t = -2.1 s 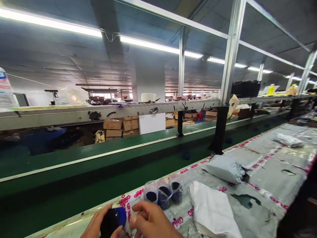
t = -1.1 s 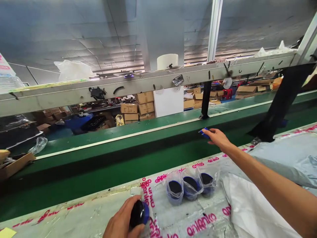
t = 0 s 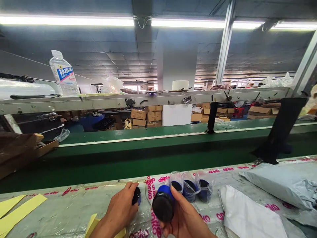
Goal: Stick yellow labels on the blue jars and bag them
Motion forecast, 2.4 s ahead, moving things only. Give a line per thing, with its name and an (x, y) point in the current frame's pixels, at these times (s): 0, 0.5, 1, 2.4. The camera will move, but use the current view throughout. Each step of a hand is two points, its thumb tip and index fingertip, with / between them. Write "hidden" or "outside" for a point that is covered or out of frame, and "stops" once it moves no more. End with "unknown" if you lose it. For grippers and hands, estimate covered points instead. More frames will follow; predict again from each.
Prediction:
blue jar with black lid: (136, 196) (135, 197) (130, 198) (127, 194)
blue jar with black lid: (164, 203) (160, 205) (149, 206) hidden
left hand: (132, 204)/(138, 185) (130, 208)/(138, 186) (125, 209)/(133, 187) (157, 211)/(152, 184)
right hand: (168, 185)/(156, 206) (164, 191)/(153, 205) (150, 214)/(147, 192) (190, 190)/(189, 168)

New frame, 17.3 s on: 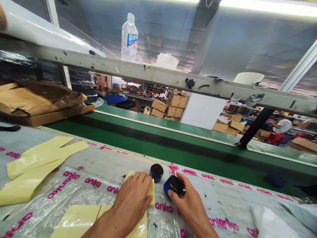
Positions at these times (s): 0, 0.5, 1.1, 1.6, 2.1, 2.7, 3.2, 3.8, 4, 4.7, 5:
blue jar with black lid: (173, 187) (191, 191) (189, 189) (190, 188) (199, 186) (200, 185) (196, 186) stops
yellow label sheet: (144, 188) (144, 188) (141, 190) (148, 190) (173, 205) (179, 203) (179, 205) (180, 209) (181, 211) (177, 214) (179, 216)
left hand: (147, 195)/(153, 185) (150, 195)/(152, 179) (148, 197)/(149, 187) (159, 186)/(162, 177) (189, 196)/(182, 197) (193, 195)/(186, 198) (191, 197)/(186, 202) (195, 202)/(189, 204) (196, 196)/(188, 206) (177, 193)/(183, 184) (193, 195)/(195, 173)
right hand: (172, 190)/(175, 175) (194, 201)/(194, 175) (189, 195)/(193, 179) (192, 195)/(196, 178) (204, 199)/(202, 177) (203, 196)/(205, 176) (199, 197)/(201, 177) (193, 197)/(191, 200) (195, 198)/(194, 204) (214, 185)/(208, 187) (212, 183)/(204, 183)

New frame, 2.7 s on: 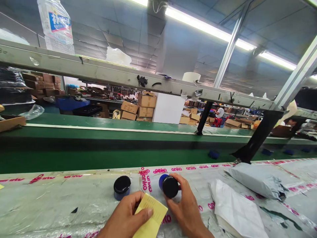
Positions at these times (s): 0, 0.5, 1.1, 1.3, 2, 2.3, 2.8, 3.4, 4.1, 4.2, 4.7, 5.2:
yellow label sheet: (150, 218) (151, 218) (151, 223) (152, 225) (150, 229) stops
left hand: (158, 206)/(153, 211) (158, 207)/(155, 214) (162, 212)/(158, 216) (162, 205)/(157, 219) (146, 206)/(153, 191) (163, 200)/(163, 174) (164, 193)/(164, 180) (163, 195)/(164, 175) stops
right hand: (173, 196)/(172, 175) (169, 199)/(170, 176) (162, 204)/(159, 210) (163, 205)/(162, 213) (179, 182)/(175, 186) (177, 181)/(172, 182) (176, 182)/(173, 192) (173, 185)/(173, 194) stops

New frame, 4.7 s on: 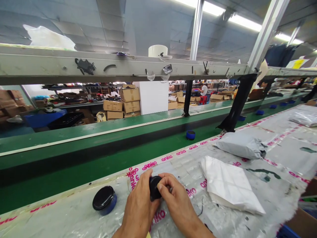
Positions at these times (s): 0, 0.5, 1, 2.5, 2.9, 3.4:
yellow label sheet: (148, 235) (148, 235) (148, 235) outside outside outside
left hand: (154, 195)/(152, 172) (154, 196)/(152, 172) (154, 194)/(153, 172) (127, 186)/(132, 172) (118, 237)/outside outside
right hand: (160, 184)/(160, 191) (161, 184)/(160, 191) (164, 177)/(162, 179) outside/(144, 232) outside/(131, 237) outside

